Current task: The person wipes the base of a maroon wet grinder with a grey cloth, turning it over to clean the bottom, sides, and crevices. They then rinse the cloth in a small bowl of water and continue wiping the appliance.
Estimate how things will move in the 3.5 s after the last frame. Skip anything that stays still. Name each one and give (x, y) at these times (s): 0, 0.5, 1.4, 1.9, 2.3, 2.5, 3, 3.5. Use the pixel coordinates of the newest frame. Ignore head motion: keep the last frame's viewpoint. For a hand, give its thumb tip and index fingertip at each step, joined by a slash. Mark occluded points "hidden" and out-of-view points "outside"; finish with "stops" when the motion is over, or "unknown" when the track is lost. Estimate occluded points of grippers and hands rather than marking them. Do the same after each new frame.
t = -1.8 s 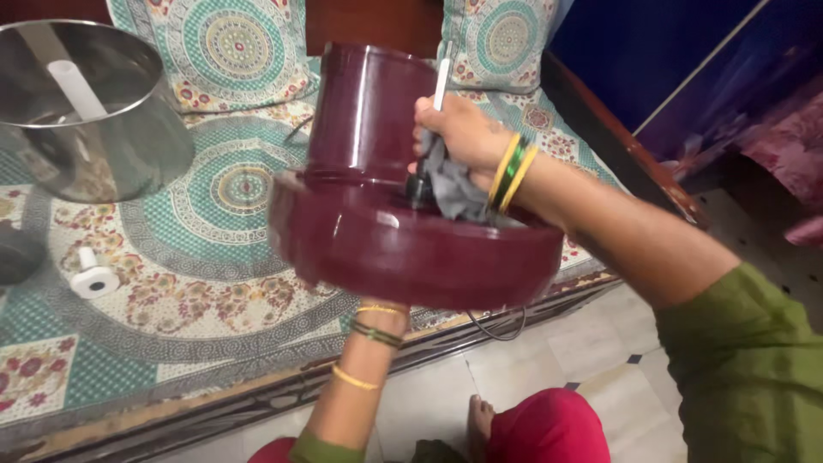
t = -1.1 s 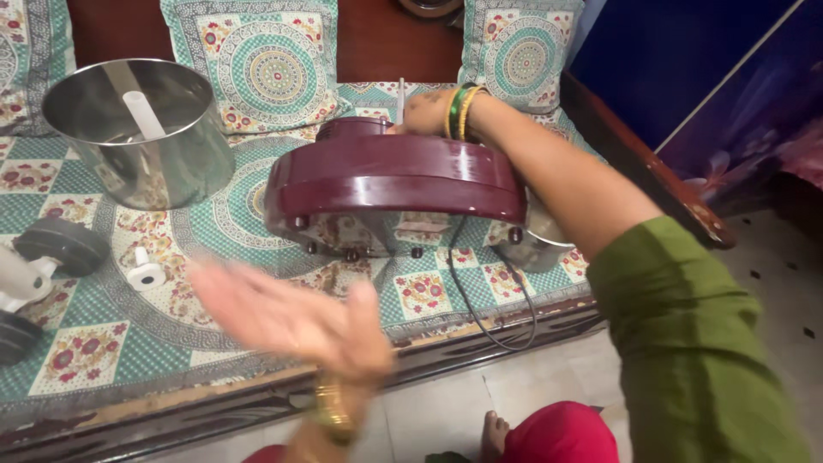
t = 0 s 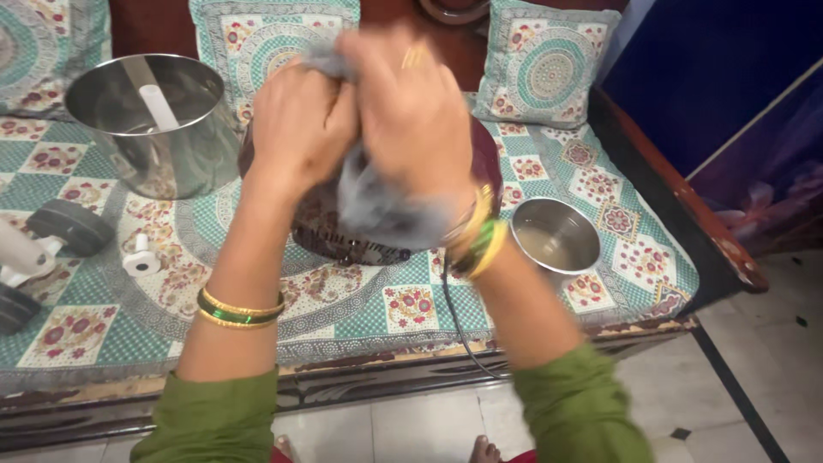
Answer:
maroon wet grinder base: (337, 199) (355, 166) (349, 156) (372, 157) (360, 153) (364, 147) (350, 153) (344, 154)
grey cloth: (379, 199) (382, 162) (393, 177) (455, 184) (473, 126) (383, 185) (442, 122) (432, 128)
left hand: (367, 71)/(362, 81) (357, 55)/(349, 78) (343, 28)/(329, 64) (389, 23)/(364, 50) (401, 24)/(374, 54) (393, 18)/(360, 62) (382, 24)/(370, 48) (372, 24)/(347, 63)
right hand: (372, 75)/(362, 37) (394, 101)/(412, 69) (371, 96)/(373, 39) (469, 176)/(506, 149) (429, 148)/(473, 122) (324, 186)/(338, 149) (400, 158)/(426, 125) (390, 98)/(412, 60)

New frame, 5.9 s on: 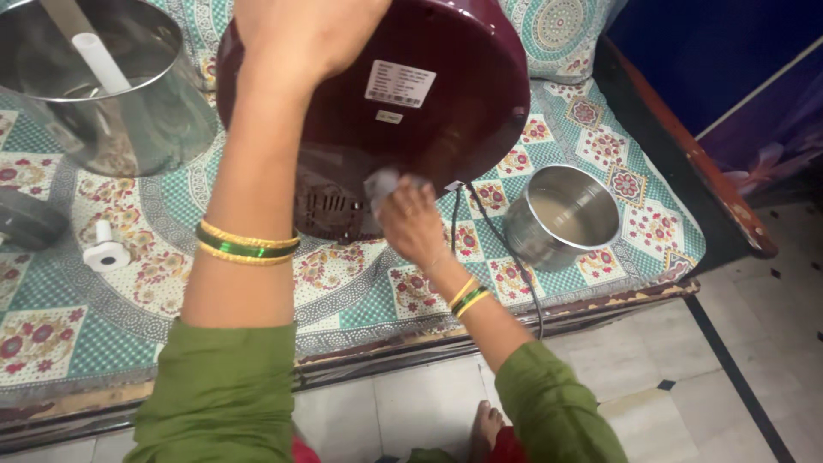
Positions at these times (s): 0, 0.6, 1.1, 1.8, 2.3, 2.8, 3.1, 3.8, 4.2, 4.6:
maroon wet grinder base: hidden hidden (269, 132) (233, 241) (234, 251) (321, 175) (317, 181) (304, 177) (302, 173) (315, 173)
grey cloth: (383, 190) (343, 200) (409, 235) (399, 177) (411, 211) (477, 139) (473, 131) (302, 167) (322, 118) (381, 156)
right hand: (380, 207)/(381, 182) (377, 210)/(355, 194) (399, 251)/(426, 197) (374, 159)/(366, 163) (398, 181)/(375, 190) (451, 126)/(441, 134) (471, 117)/(470, 114) (307, 133)/(320, 94) (306, 97)/(314, 84) (370, 140)/(387, 113)

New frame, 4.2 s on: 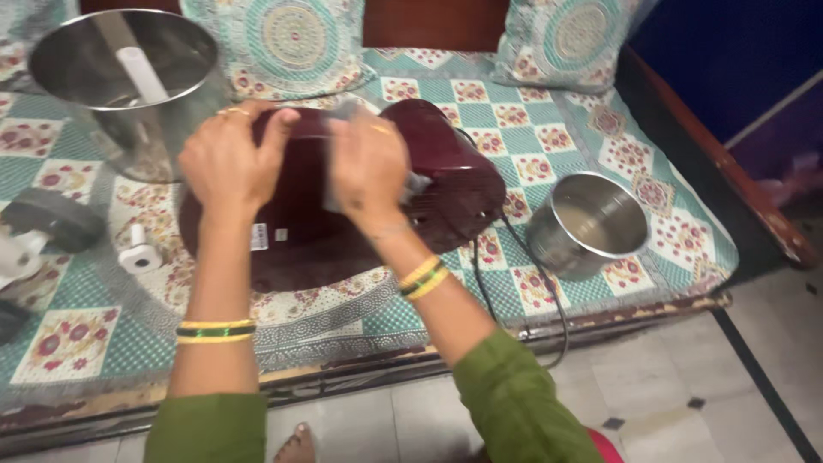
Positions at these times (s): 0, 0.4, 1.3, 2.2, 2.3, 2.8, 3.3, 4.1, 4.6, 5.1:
grey cloth: (354, 148) (408, 181) (369, 272) (364, 211) (357, 239) (405, 215) (238, 193) (300, 184) (309, 172) (295, 195)
left hand: (293, 110)/(265, 107) (295, 116)/(268, 110) (295, 216)/(260, 169) (390, 244)/(387, 200) (391, 265)/(400, 221) (404, 244)/(409, 206) (283, 199)/(221, 176) (364, 194)/(310, 169) (324, 175)/(292, 134) (311, 203)/(282, 169)
right hand: (341, 129)/(347, 116) (399, 166)/(414, 140) (372, 261)/(401, 237) (375, 121)/(375, 126) (373, 119)/(374, 125) (372, 122)/(373, 124) (377, 122)/(378, 130) stops

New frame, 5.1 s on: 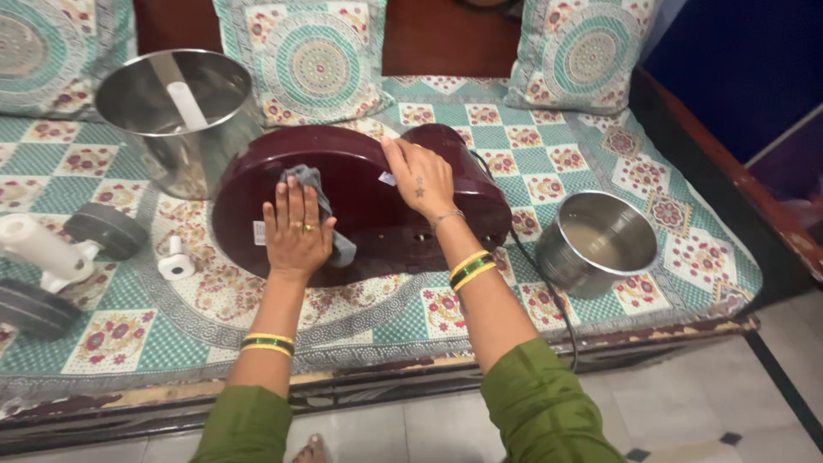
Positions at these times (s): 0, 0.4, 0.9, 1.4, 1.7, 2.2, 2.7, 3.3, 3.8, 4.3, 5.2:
grey cloth: (315, 208) (251, 234) (277, 263) (276, 152) (246, 189) (287, 273) (286, 142) (278, 274) (194, 203) (198, 210) (305, 207)
left hand: (329, 216)/(304, 185) (259, 231)/(202, 226) (237, 242)/(206, 241) (278, 167)/(272, 137) (239, 191)/(226, 161) (225, 249)/(223, 243) (275, 153)/(279, 127) (234, 250)/(234, 245) (246, 127)/(248, 125) (248, 136)/(250, 137) (386, 213)/(346, 155)
right hand: (387, 141)/(390, 149) (386, 142)/(389, 150) (387, 146)/(391, 153) (392, 144)/(396, 152) (388, 142)/(393, 153) (393, 143)/(395, 145) (400, 138)/(401, 143) (390, 138)/(392, 150) (397, 127)/(397, 134) (396, 135)/(397, 138) (392, 142)/(392, 149)

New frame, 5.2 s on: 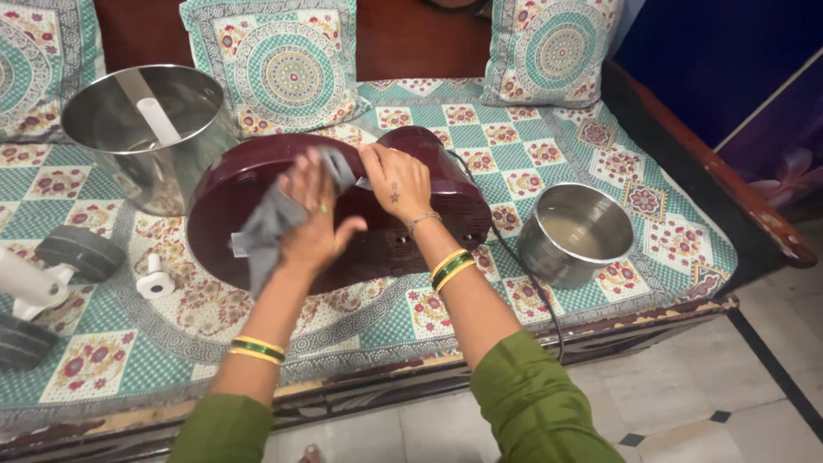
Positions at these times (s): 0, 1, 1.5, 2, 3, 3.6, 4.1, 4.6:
maroon wet grinder base: (341, 210) (338, 218) (333, 211) (330, 212) (329, 210) (325, 212) (328, 211) (322, 209)
grey cloth: (280, 219) (383, 180) (399, 185) (415, 194) (396, 227) (371, 223) (414, 199) (466, 193)
left hand: (364, 219)/(319, 163) (287, 170)/(303, 144) (270, 115)/(265, 120) (285, 131)/(267, 141) (270, 121)/(257, 134) (273, 126)/(261, 137) (283, 128)/(269, 136) (277, 127)/(262, 132)
right hand: (364, 148)/(366, 154) (351, 178)/(356, 142) (338, 198)/(366, 154) (358, 186)/(368, 150) (372, 244)/(382, 207) (353, 239)/(370, 202) (399, 200)/(411, 170) (467, 191)/(482, 173)

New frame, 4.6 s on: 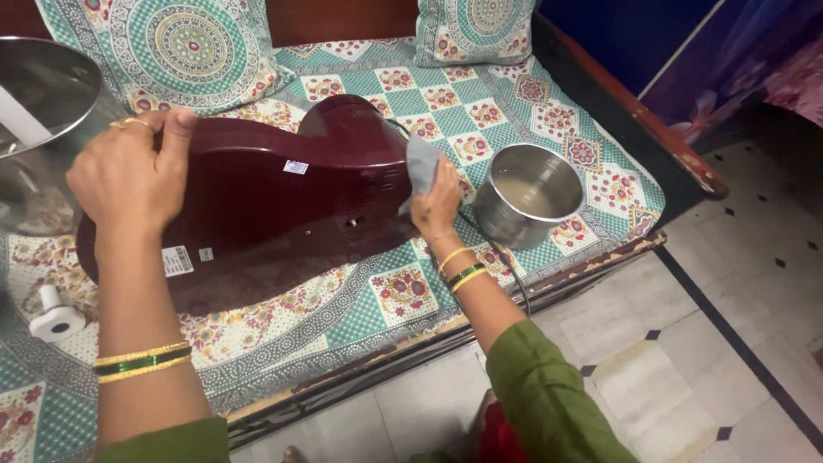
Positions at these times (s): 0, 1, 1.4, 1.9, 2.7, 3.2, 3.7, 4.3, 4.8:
grey cloth: (420, 167) (413, 192) (378, 219) (431, 190) (392, 220) (391, 218) (400, 231) (355, 214) (332, 220)
left hand: (186, 114)/(165, 121) (189, 113)/(172, 123) (184, 110)/(167, 126) (187, 114)/(169, 126) (186, 120)/(168, 132) (191, 120)/(171, 131) stops
right hand: (422, 165)/(435, 143) (426, 180)/(440, 160) (343, 224)/(390, 208) (417, 202)/(446, 174) (365, 236)/(367, 210) (383, 216)/(400, 196) (411, 204)/(435, 183) (360, 229)/(356, 211) (347, 240)/(339, 211)

